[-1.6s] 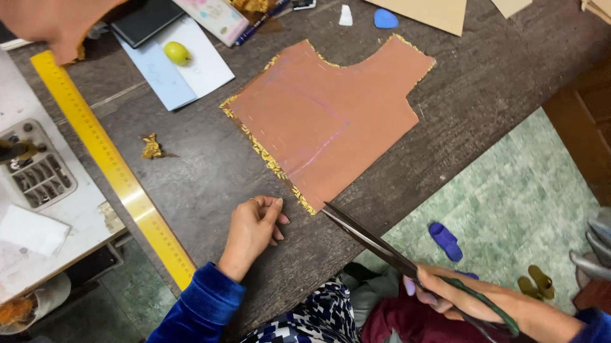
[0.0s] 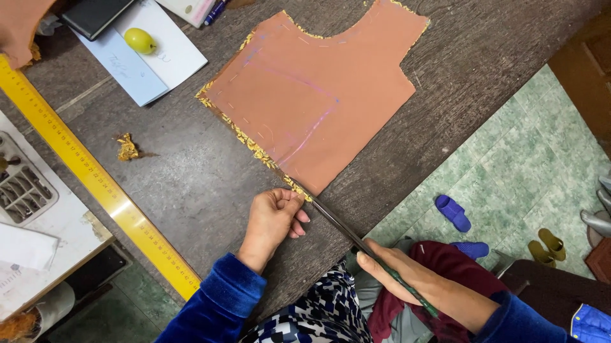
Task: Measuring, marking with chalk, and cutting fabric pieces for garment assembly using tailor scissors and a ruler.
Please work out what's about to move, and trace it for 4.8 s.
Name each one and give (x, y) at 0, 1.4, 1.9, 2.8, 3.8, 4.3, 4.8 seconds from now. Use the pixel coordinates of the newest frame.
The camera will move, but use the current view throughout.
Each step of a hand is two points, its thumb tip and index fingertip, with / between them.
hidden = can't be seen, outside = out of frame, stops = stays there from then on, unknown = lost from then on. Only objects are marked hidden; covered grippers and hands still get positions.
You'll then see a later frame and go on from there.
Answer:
green-handled tailor scissors: hidden (361, 243) (364, 244) (367, 244) (351, 234) (340, 224) (331, 216)
left hand: (303, 197)/(303, 202) (299, 199)/(302, 206) (300, 197)/(302, 206) (300, 199)/(303, 207) (301, 201)/(302, 210) (274, 172)/(273, 178) (270, 178)/(276, 181)

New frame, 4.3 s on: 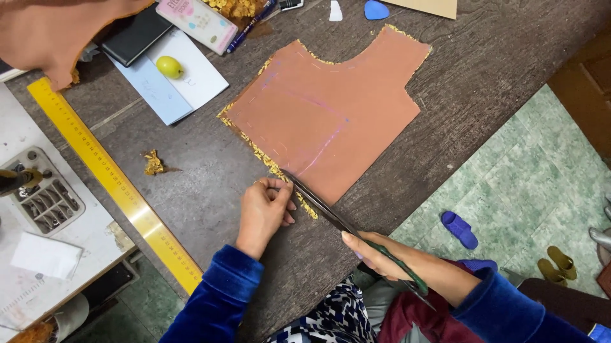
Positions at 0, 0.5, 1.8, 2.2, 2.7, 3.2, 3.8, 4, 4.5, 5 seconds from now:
green-handled tailor scissors: (353, 233) (345, 225) (332, 212) (334, 211) (327, 207) (328, 206) (307, 189) (308, 190) (309, 190) (292, 174)
left hand: (289, 184)/(288, 190) (285, 190)/(290, 193) (289, 191)/(291, 195) (288, 191)/(291, 195) (288, 193)/(291, 194) (279, 188)/(282, 189) (252, 154)/(253, 160) stops
right hand: (343, 237)/(364, 256) (335, 233)/(331, 246) (316, 208)/(338, 235) (317, 209)/(340, 233) (311, 202)/(333, 229) (314, 198)/(338, 227) (293, 185)/(316, 212) (293, 187)/(317, 213) (294, 184)/(316, 213) (278, 169)/(302, 197)

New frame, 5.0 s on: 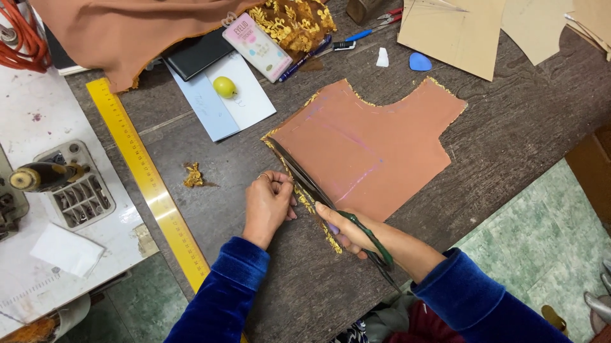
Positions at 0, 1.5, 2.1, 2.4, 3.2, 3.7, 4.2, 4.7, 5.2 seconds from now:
green-handled tailor scissors: (330, 207) (380, 197) (494, 182) (514, 151) (424, 186) (389, 275) (381, 273) (375, 271) (373, 252)
thin gold lace fabric strip: (305, 199) (222, 177) (204, 171) (199, 178) (199, 167) stops
left hand: (289, 181)/(289, 184) (198, 163)/(198, 162) (207, 179)/(206, 171) (243, 192)/(238, 183) (276, 202)/(274, 198) (284, 195)/(285, 200) (294, 189)/(296, 195) stops
right hand: (319, 200)/(336, 230) (370, 196)/(385, 228) (488, 178)/(484, 210) (507, 149)/(508, 178) (411, 195)/(421, 206) (405, 283)/(390, 281) unknown

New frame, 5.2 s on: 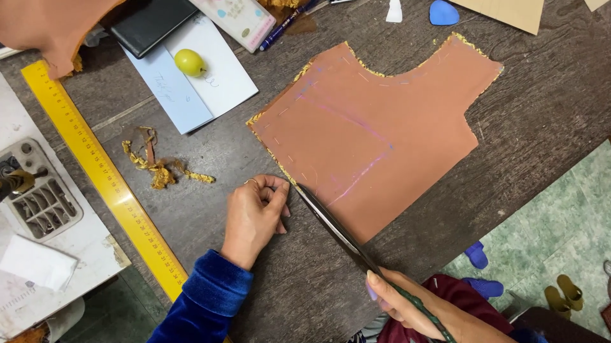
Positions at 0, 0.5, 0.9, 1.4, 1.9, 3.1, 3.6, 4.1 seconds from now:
green-handled tailor scissors: (372, 268) (368, 260) (366, 254) (363, 252) (363, 253) (365, 258) (370, 265) (365, 257)
left hand: (285, 188)/(286, 191) (285, 186)/(289, 194) (286, 185)/(290, 193) (285, 185)/(289, 193) (285, 185)/(289, 193) (301, 191)/(285, 216) (282, 184)/(285, 192) (284, 186)/(286, 193)
right hand: (397, 327)/(369, 280) outside/(367, 269) (368, 264)/(361, 277) (362, 261)/(358, 278) (381, 324)/(353, 268) (357, 261)/(385, 287) (365, 268)/(372, 296) (358, 258)/(372, 288)

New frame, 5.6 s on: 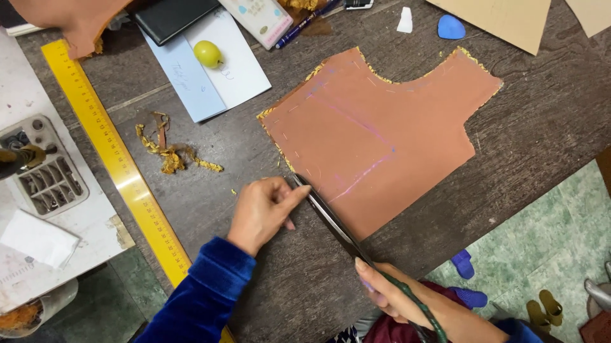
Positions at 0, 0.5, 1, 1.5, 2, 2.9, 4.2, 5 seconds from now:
green-handled tailor scissors: (363, 258) (367, 265) (356, 248) (352, 242) (349, 241) (353, 237) stops
left hand: (311, 188)/(290, 209) (284, 175)/(282, 175) (286, 172)/(284, 174) (285, 173)/(284, 174) (284, 174)/(284, 174) (274, 162)/(268, 156) (284, 172)/(286, 177) (282, 175)/(284, 186)
right hand: (360, 265)/(375, 293) (363, 266)/(375, 298) (347, 249)/(364, 278) (343, 245)/(363, 277) (361, 298)/(338, 254) (353, 264)/(364, 290) (339, 244)/(326, 243) (339, 235)/(365, 264)

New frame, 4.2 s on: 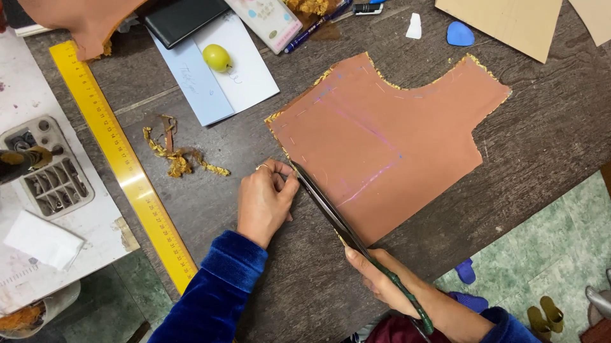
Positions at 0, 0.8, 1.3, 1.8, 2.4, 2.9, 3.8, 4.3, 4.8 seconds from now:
green-handled tailor scissors: (357, 245) (358, 241) (354, 236) (369, 252) (379, 250) (397, 258) (553, 148) (588, 105) outside
left hand: (291, 177)/(293, 182) (289, 180)/(291, 191) (288, 180)/(291, 187) (265, 197)/(263, 169) (262, 211)/(248, 163) (260, 220)/(259, 193) (273, 222)/(271, 241) (260, 218)/(260, 237) (380, 179)/(372, 183)
right hand: (346, 250)/(332, 249) (345, 242)/(371, 270) (343, 244)/(370, 265) (362, 259)/(384, 284) (373, 259)/(388, 290) (390, 261)/(403, 292) (534, 162)/(556, 170) (569, 119)/(576, 123) outside

